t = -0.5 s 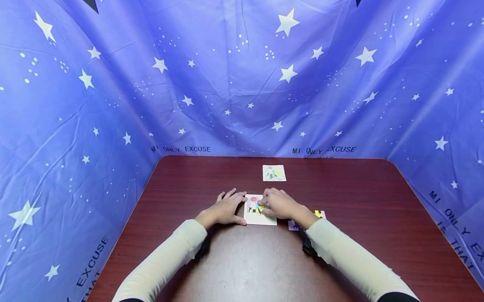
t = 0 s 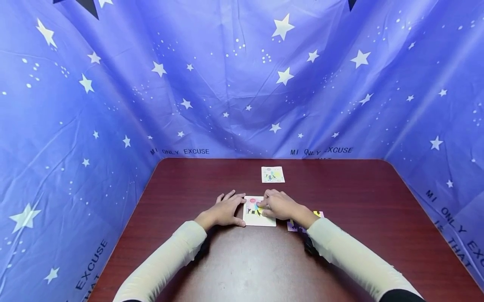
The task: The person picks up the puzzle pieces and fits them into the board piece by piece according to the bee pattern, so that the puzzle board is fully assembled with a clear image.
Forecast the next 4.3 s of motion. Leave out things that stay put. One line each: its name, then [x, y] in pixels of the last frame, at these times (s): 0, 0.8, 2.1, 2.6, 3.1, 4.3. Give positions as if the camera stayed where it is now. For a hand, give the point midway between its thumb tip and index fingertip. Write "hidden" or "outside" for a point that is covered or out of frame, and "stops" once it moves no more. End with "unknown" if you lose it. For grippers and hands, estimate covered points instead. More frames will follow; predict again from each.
yellow puzzle piece: [318, 215] [318, 215] [318, 215] [316, 215] [310, 212] [275, 209]
right hand: [263, 210] [285, 200] [321, 212] [321, 216] [316, 213] [280, 210]

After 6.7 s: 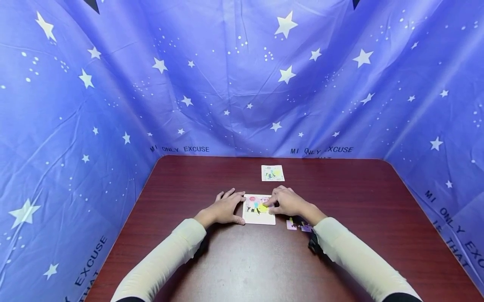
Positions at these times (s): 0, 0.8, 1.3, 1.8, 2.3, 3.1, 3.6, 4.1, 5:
pink corner puzzle piece with yellow tab: [291, 225] [291, 225] [291, 225] [291, 225] [291, 224] [283, 219] [269, 217] [258, 216] [250, 216]
right hand: [270, 210] [281, 211] [291, 216] [294, 224] [294, 227] [286, 220] [272, 219] [261, 217] [252, 218]

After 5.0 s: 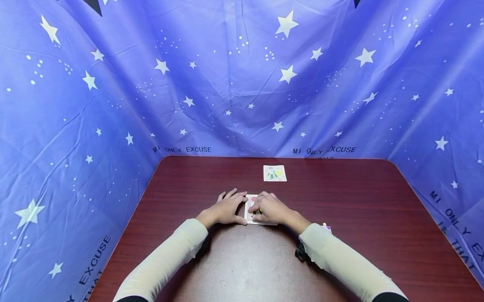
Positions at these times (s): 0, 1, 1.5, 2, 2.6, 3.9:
right hand: [254, 218] [254, 217] [256, 215] [268, 208] [286, 211] [312, 226]

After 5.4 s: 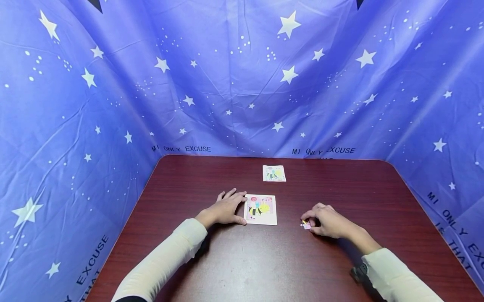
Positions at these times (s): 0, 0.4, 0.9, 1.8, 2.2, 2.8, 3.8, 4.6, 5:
pink edge puzzle piece: [307, 225] [307, 225] [303, 222] [271, 216] [263, 216] stops
right hand: [310, 226] [311, 226] [306, 223] [273, 217] [265, 217] [261, 219] [261, 218] [279, 212] [296, 213]

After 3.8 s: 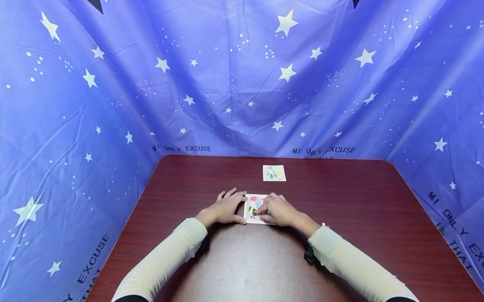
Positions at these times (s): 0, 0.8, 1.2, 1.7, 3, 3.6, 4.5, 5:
pink and orange puzzle piece: [324, 224] [324, 224] [324, 224] [324, 224] [324, 228] [320, 223] [292, 215] [279, 216]
right hand: [261, 218] [279, 212] [296, 213] [316, 217] [326, 229] [323, 224] [294, 216] [280, 218]

